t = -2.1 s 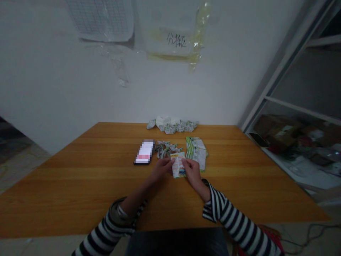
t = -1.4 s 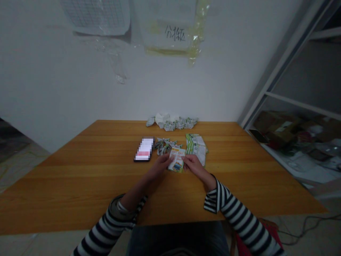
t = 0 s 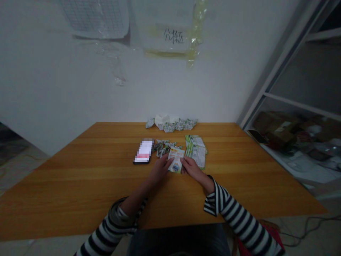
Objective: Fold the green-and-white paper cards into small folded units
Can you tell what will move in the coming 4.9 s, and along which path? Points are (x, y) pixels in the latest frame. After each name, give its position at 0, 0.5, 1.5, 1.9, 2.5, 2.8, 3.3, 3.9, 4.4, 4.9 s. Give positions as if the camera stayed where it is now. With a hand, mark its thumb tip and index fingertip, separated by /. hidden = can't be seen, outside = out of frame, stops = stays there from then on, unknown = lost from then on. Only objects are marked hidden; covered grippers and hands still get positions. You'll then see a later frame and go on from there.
green-and-white paper card: (176, 161) (177, 161) (178, 161) (175, 165) (174, 165) (175, 167) (175, 168) (177, 166) (176, 157) (178, 156)
left hand: (174, 159)/(175, 159) (174, 159)/(174, 162) (174, 160)/(174, 165) (173, 158)/(173, 162) (172, 157)/(173, 161) (174, 158)/(173, 164) (174, 158)/(173, 164) (175, 159)/(175, 161) (172, 157)/(172, 150) (174, 159)/(172, 159)

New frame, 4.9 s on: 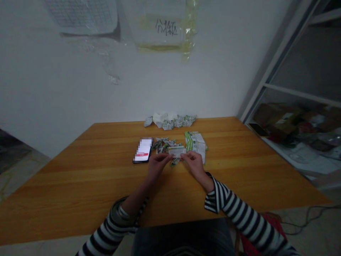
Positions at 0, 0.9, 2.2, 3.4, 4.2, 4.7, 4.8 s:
green-and-white paper card: (177, 154) (176, 155) (181, 159) (180, 159) (177, 159) (176, 165) (176, 169)
left hand: (173, 156)/(171, 157) (173, 154)/(168, 155) (178, 160)/(173, 163) (176, 156)/(175, 158) (175, 158)/(173, 164) (175, 162)/(174, 168) (176, 164)/(175, 172)
right hand: (181, 155)/(183, 160) (180, 156)/(183, 162) (182, 155)/(180, 157) (182, 155)/(180, 158) (180, 156)/(182, 161) (182, 160)/(176, 154) (182, 166)/(176, 159)

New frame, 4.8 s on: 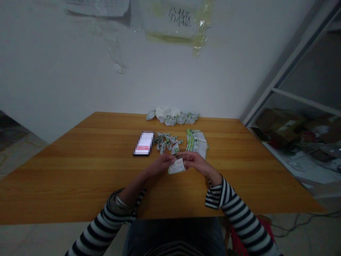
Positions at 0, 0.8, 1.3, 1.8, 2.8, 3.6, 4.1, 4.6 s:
green-and-white paper card: (177, 166) (174, 165) (178, 162) (177, 160) (177, 159) (176, 159) (179, 159) (181, 154)
left hand: (177, 161)/(175, 168) (176, 156)/(175, 154) (176, 154)/(179, 157) (178, 155)/(179, 154) (177, 154)/(177, 150) (176, 154)/(178, 155) stops
right hand: (183, 163)/(177, 155) (178, 166)/(177, 162) (181, 156)/(182, 160) (181, 155)/(181, 154) (183, 155)/(181, 154) (183, 154)/(181, 155) (184, 154)/(183, 156) (187, 150)/(186, 153)

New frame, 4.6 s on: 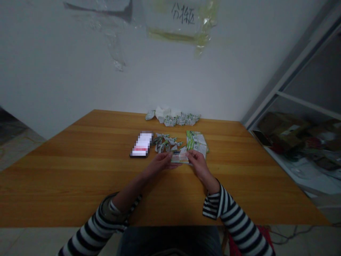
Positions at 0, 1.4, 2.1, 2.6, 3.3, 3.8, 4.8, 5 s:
green-and-white paper card: (180, 157) (178, 172) (172, 181) (177, 173) (179, 170) (173, 171) (169, 169) (169, 167)
left hand: (173, 155)/(178, 156) (178, 157)/(180, 156) (174, 156)/(176, 150) (173, 153)/(177, 154) (179, 163)/(178, 168) (174, 162)/(172, 168) (172, 159)/(170, 165) (172, 157)/(170, 162)
right hand: (186, 153)/(185, 155) (180, 157)/(179, 156) (168, 169)/(169, 170) (180, 166)/(177, 163) (179, 163)/(177, 161) (181, 166)/(174, 161) (178, 168)/(170, 158) (180, 169)/(169, 156)

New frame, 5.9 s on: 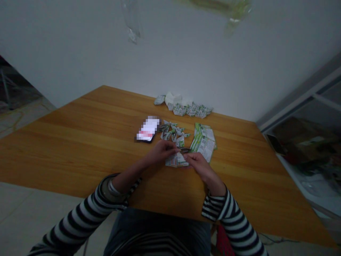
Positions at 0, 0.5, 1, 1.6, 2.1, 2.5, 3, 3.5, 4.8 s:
green-and-white paper card: (177, 159) (177, 161) (178, 157) (186, 170) (186, 154) (186, 149) (186, 147) stops
left hand: (181, 151)/(175, 157) (181, 153)/(176, 158) (179, 149)/(177, 152) (181, 157)/(185, 155) (182, 153)/(179, 155) (181, 151)/(182, 151) (183, 151)/(185, 148) (186, 154)/(186, 150) (187, 154)/(186, 150)
right hand: (183, 156)/(180, 163) (181, 158)/(179, 159) (181, 163)/(178, 155) (187, 161)/(184, 163) (184, 159)/(184, 148) (184, 155)/(183, 155) (187, 148)/(187, 150) (186, 147)/(186, 151) (188, 147)/(196, 134)

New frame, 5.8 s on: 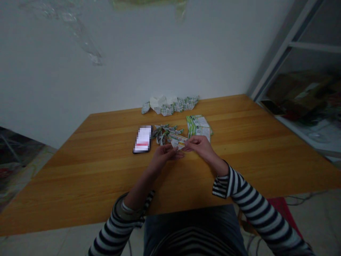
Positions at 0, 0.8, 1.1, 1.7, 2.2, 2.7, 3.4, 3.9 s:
green-and-white paper card: (179, 142) (179, 141) (179, 141) (181, 142) (182, 143) (179, 146) (181, 154) (181, 158)
left hand: (180, 148)/(181, 148) (179, 148)/(179, 149) (180, 148)/(180, 149) (182, 147)/(182, 149) (184, 150)/(184, 152) (183, 150)/(184, 155) (178, 154)/(184, 151) (175, 155)/(184, 154)
right hand: (185, 143)/(185, 145) (185, 145)/(186, 142) (184, 144)/(186, 144) (184, 142)/(186, 139) (185, 139)/(183, 131) (183, 144)/(186, 153) (186, 153)/(178, 150) (187, 159)/(183, 159)

